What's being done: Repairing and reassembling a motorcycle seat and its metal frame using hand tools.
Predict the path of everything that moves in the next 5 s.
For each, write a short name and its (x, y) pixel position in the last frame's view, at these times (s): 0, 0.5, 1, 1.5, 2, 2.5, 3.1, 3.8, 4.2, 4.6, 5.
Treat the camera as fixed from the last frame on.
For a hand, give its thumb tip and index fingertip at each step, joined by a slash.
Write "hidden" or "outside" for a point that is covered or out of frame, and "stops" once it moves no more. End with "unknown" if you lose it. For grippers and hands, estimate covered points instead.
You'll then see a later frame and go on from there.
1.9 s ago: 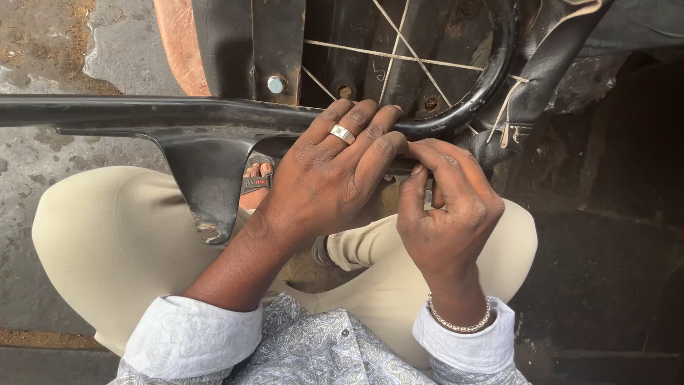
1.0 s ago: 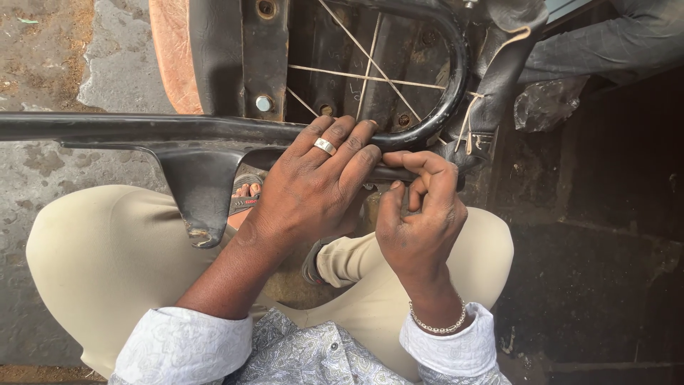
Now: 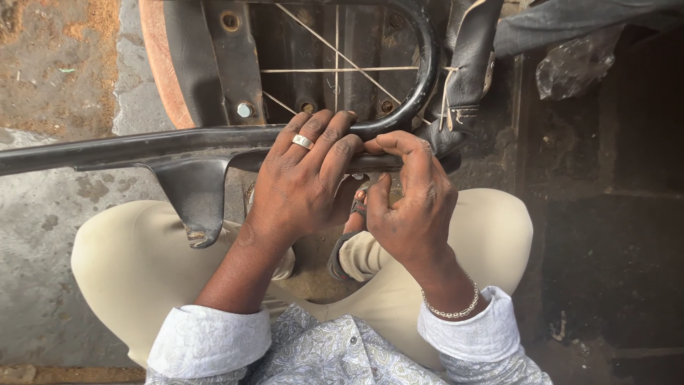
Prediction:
small silver open-ended wrench: hidden hidden hidden hidden (450, 285) (566, 269) (378, 199) (374, 188) (371, 192) (356, 186) (353, 180)
left hand: (346, 183)/(353, 138) (348, 178)/(354, 138) (349, 179)/(348, 145) (313, 151)/(327, 132) unknown
right hand: (386, 172)/(386, 140) (399, 173)/(401, 144) (556, 261)/(560, 259) (448, 299)/(451, 301) (456, 282)/(460, 284) (559, 266)/(574, 256) (370, 182)/(367, 176) (361, 177)/(372, 169) (362, 173)/(371, 172) (362, 173)/(364, 172) (370, 178)/(348, 171)

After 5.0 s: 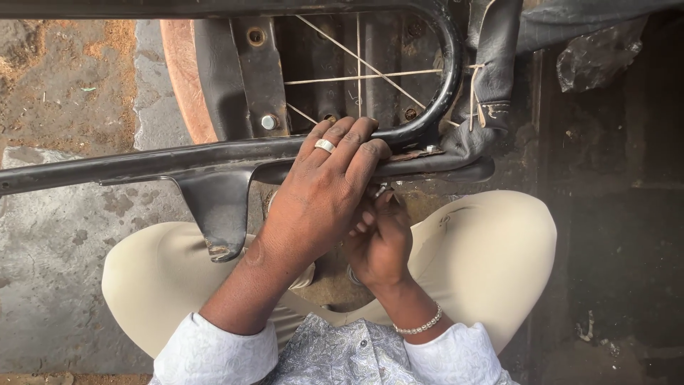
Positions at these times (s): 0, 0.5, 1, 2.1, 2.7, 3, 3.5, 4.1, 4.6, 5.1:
small silver open-ended wrench: (376, 195) (374, 188) (389, 211) (373, 205) (354, 242) (368, 215) (389, 199) (382, 195) (361, 238) (391, 210)
left hand: (366, 188)/(378, 142) (355, 180)/(366, 143) (355, 182)/(366, 145) (355, 186)/(369, 144) (363, 186)/(372, 142) (349, 185)/(366, 136) (365, 182)/(382, 141) (362, 182)/(383, 140) (365, 182)/(384, 139) (356, 180)/(383, 141)
right hand: (393, 193)/(370, 186) (384, 195)/(377, 188) (372, 195)/(383, 184) (392, 199)/(373, 192) (378, 197)/(372, 195) (386, 198)/(370, 197) (380, 189)/(382, 182) (377, 187)/(372, 184) (393, 189)/(371, 199) (377, 187)/(382, 181)

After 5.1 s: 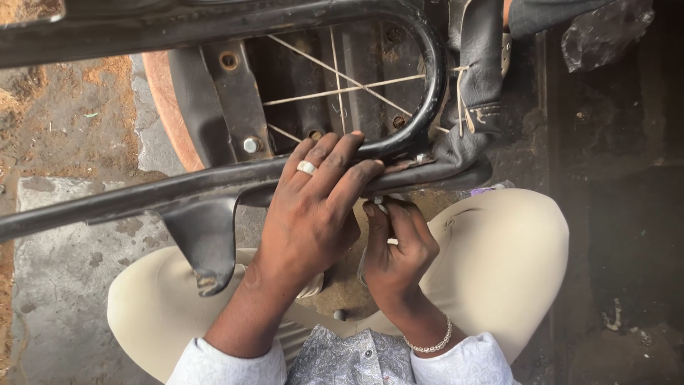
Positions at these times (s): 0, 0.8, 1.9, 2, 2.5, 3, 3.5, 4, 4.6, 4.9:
small silver open-ended wrench: (389, 227) (392, 214) (363, 252) (360, 255) (393, 210) (376, 198) (374, 263) (391, 200) (390, 193) (384, 191)
small silver hex bolt: (378, 200) (381, 207) (380, 203) (384, 203) (382, 196) (377, 192) (380, 194) (379, 187) stops
left hand: (350, 199)/(374, 159) (371, 202)/(383, 160) (370, 200)/(390, 157) (371, 197)/(389, 158) (353, 183)/(385, 157) (359, 187)/(383, 152) (366, 181)/(381, 153) (349, 178)/(376, 151) (372, 199)/(384, 151) (372, 185)/(386, 150)
right hand: (373, 204)/(378, 197) (384, 207)/(390, 198) (393, 207)/(374, 206) (397, 204)/(382, 215) (393, 199)/(383, 191) (386, 197)/(365, 187) (384, 204)/(392, 208) (390, 198)/(378, 185) (387, 185)/(385, 182) (387, 189)/(373, 187)

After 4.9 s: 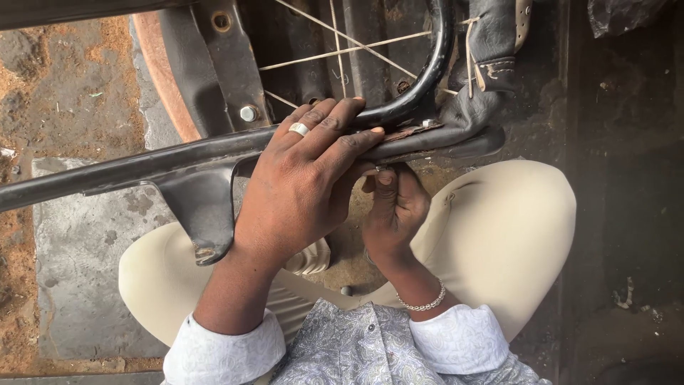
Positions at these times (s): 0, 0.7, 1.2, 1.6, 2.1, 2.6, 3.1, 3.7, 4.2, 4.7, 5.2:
small silver open-ended wrench: (381, 174) (364, 199) (352, 216) (353, 211) (360, 196) (360, 172) (340, 199) (347, 207) (362, 175) (332, 202) (348, 199)
small silver hex bolt: (381, 169) (376, 181) (377, 190) (378, 186) (364, 174) (362, 167) (371, 164) (368, 167) (360, 169) (365, 170) (366, 157)
left hand: (361, 168)/(375, 128) (369, 171)/(375, 129) (353, 177)/(375, 136) (359, 181)/(381, 132) (340, 173)/(361, 131) (334, 158)/(356, 127) (338, 180)/(366, 125) (336, 170)/(359, 125) (331, 171)/(361, 125) (333, 187)/(366, 120) (330, 165)/(363, 116)
right hand: (383, 173)/(370, 170) (388, 180)/(362, 166) (391, 186)/(364, 193) (395, 181)/(366, 199) (381, 181)/(352, 198) (364, 169)/(358, 169) (385, 166)/(360, 184) (376, 164)/(361, 183) (366, 176)/(359, 165) (383, 175)/(358, 183) (388, 171)/(360, 172)

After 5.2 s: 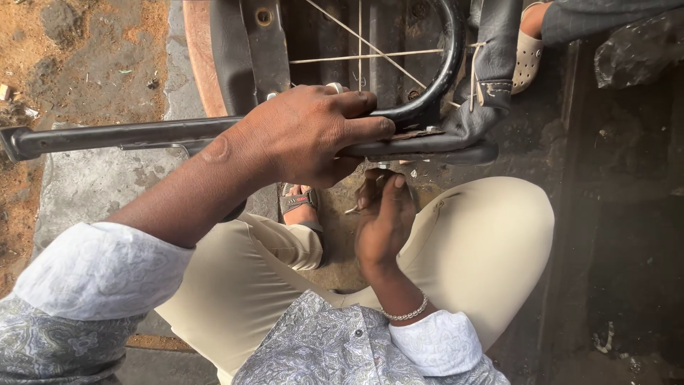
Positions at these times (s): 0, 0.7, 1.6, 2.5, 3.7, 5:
small silver open-ended wrench: (362, 201) (381, 172) (350, 204) (386, 171) (353, 213) (354, 224)
left hand: (352, 167)/(389, 125) (348, 166)/(388, 127) (338, 172)/(391, 119) (341, 164)/(392, 118) (352, 164)/(391, 122) (349, 164)/(393, 123)
right hand: (402, 178)/(375, 178) (377, 175)/(371, 167) (392, 163)/(369, 180) (390, 168)/(382, 165) (393, 168)/(372, 176) (382, 182)/(373, 195)

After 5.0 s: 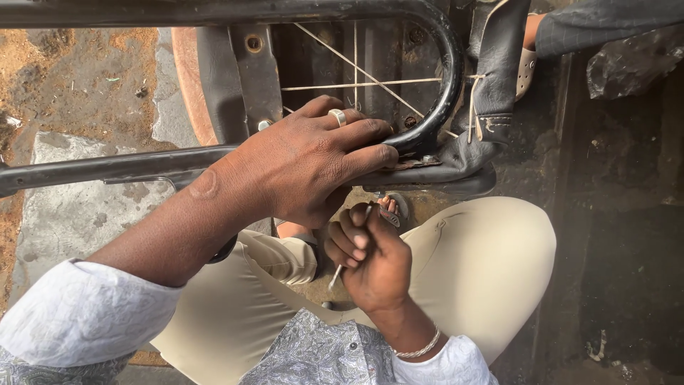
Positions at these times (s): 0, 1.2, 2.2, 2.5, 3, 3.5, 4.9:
small silver open-ended wrench: (347, 251) (386, 205) (351, 240) (384, 209) (350, 247) (388, 210) (389, 193)
left hand: (344, 189)/(390, 150) (352, 189)/(375, 156) (347, 196)/(374, 157) (344, 192)/(370, 157) (334, 206)/(372, 155) (337, 190)/(370, 155) (341, 195)/(364, 146)
right hand: (376, 207)/(367, 221) (377, 202)/(385, 194) (386, 204)/(362, 211) (375, 200)/(370, 203) (382, 206)/(363, 206) (378, 195)/(381, 190) (387, 188)/(377, 172)

